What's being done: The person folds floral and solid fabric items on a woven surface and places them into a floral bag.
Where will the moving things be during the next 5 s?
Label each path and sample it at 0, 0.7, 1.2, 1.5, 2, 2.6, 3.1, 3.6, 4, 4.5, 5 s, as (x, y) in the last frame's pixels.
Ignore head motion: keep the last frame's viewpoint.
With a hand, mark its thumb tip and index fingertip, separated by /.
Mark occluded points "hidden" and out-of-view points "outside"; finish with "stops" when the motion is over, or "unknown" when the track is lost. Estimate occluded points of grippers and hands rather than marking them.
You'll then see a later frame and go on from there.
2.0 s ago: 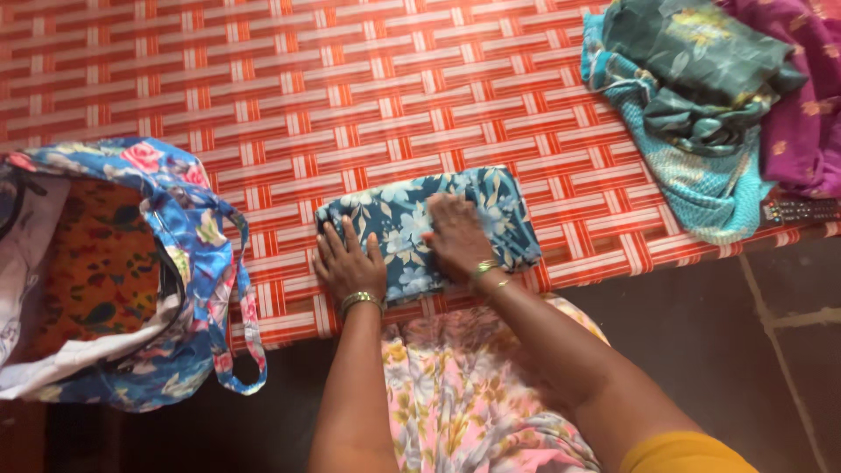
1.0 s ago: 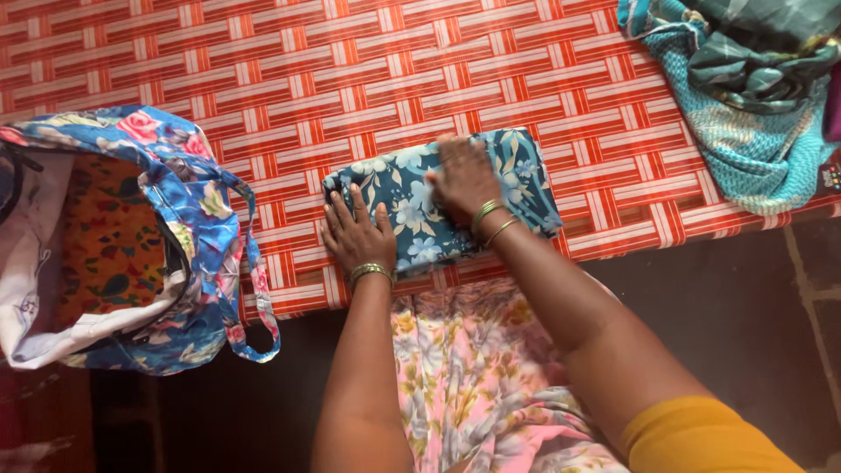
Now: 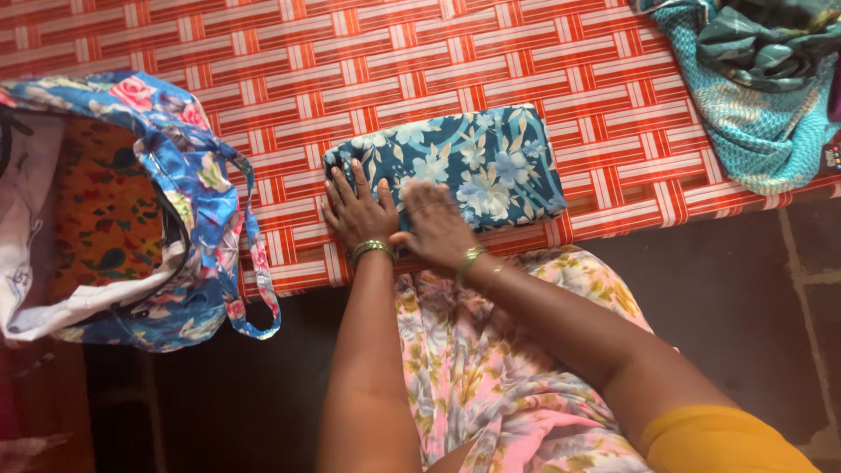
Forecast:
left hand: (382, 181)/(352, 159) (375, 180)/(345, 158) (545, 219)/(539, 180) (538, 232)/(536, 193) (544, 221)/(539, 183) (541, 229)/(538, 188) (542, 224)/(536, 187) (541, 235)/(530, 192) (537, 226)/(531, 193) (542, 225)/(534, 180) (538, 227)/(527, 188)
right hand: (402, 236)/(420, 194) (525, 162)/(545, 129) (535, 173)/(536, 162) (501, 195)/(489, 159) (499, 108)/(499, 79) (494, 196)/(481, 158) (476, 122)/(481, 88) (482, 197)/(476, 158) (470, 145)/(469, 112) (471, 186)/(465, 152) (478, 119)/(482, 87)

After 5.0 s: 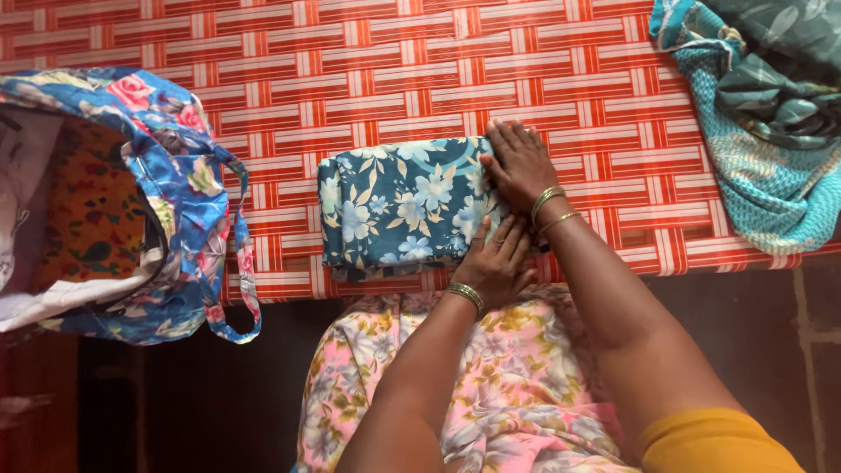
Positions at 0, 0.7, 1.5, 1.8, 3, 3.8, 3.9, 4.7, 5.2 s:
left hand: (532, 271)/(525, 230) (511, 268)/(512, 241) (449, 222)/(427, 190) (445, 226)/(423, 195) (441, 222)/(424, 193) (441, 222)/(423, 193) (441, 223)/(422, 194) (440, 223)/(423, 194) (443, 211)/(423, 180)
right hand: (481, 156)/(489, 123) (489, 196)/(489, 170) (485, 214)/(503, 174) (483, 214)/(506, 175) (489, 205)/(508, 168) (489, 206)/(508, 168) (490, 206)/(507, 169) (489, 206)/(507, 169) (490, 196)/(510, 158)

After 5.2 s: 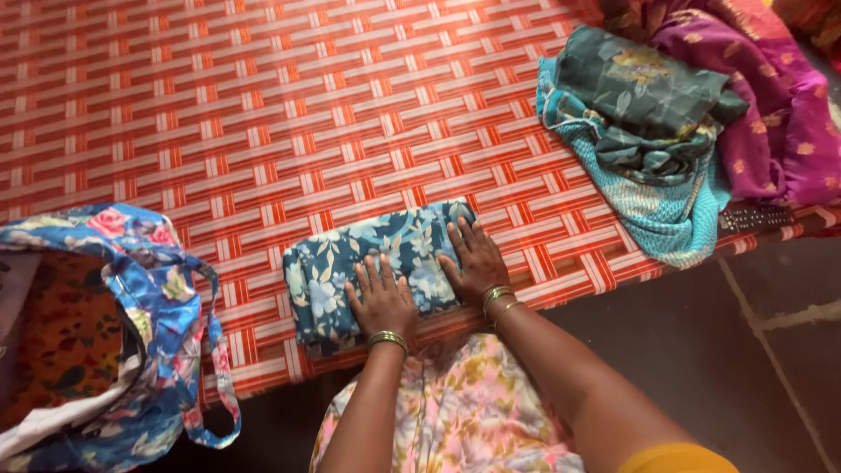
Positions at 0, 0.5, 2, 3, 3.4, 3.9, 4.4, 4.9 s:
left hand: (403, 276)/(379, 252) (468, 242)/(443, 216) (331, 279)/(308, 263) stops
right hand: (441, 255)/(451, 219) (455, 251)/(455, 228) (341, 314)/(338, 276) (351, 282)/(354, 245) (444, 229)/(459, 197) (342, 312)/(340, 269) (428, 236)/(448, 201) (421, 246)/(438, 203)

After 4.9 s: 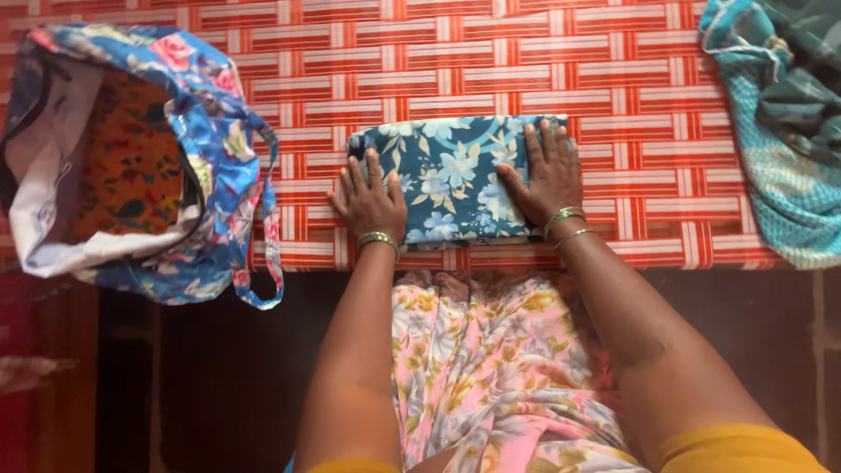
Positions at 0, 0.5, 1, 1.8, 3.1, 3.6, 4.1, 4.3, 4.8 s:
left hand: (392, 175)/(369, 150) (556, 186)/(539, 153) (453, 144)/(440, 119) (408, 188)/(382, 159) stops
right hand: (499, 168)/(531, 126) (501, 175)/(527, 128) (497, 166)/(532, 127) (501, 172)/(537, 138) (521, 182)/(559, 158) (414, 213)/(430, 176) (521, 184)/(562, 156) (519, 182)/(562, 155) (520, 175)/(562, 150)

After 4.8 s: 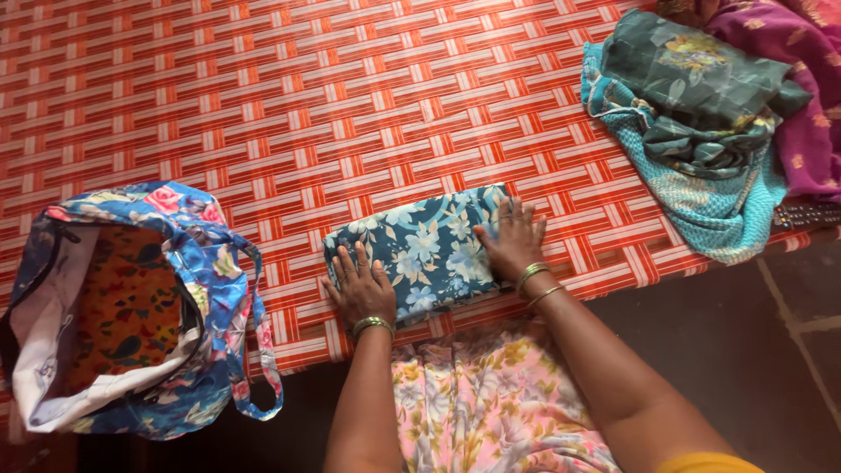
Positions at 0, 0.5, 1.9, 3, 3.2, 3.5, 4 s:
left hand: (376, 263)/(356, 242) (374, 263)/(356, 243) (474, 255)/(461, 228) (509, 292)/(503, 268) (510, 298)/(508, 273) (512, 297)/(509, 257) (529, 302)/(514, 264)
right hand: (475, 225)/(506, 195) (382, 276)/(379, 239) (550, 224)/(570, 202) (465, 240)/(453, 209) (462, 223)/(459, 195) (454, 254)/(455, 223) (477, 235)/(479, 208)

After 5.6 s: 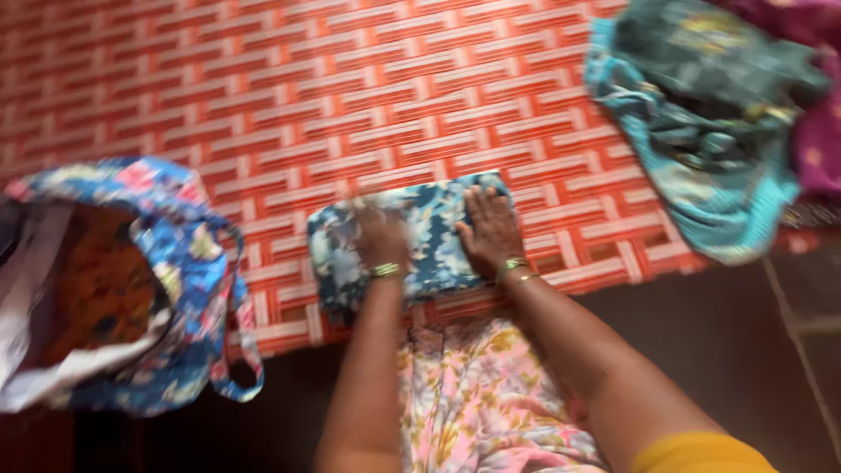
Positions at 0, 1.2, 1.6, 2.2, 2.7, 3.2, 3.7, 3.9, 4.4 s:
left hand: (398, 212)/(382, 209) (459, 203)/(429, 178) (374, 213)/(350, 197) (351, 242)/(337, 220) (350, 246)/(336, 222) (350, 245)/(336, 220) (358, 238)/(339, 220) stops
right hand: (460, 228)/(469, 194) (458, 223)/(467, 186) (451, 222)/(462, 188) (396, 248)/(407, 212) (404, 230)/(407, 198) (464, 216)/(487, 182) (372, 287)/(382, 239) (388, 255)/(394, 214) (484, 204)/(510, 175)

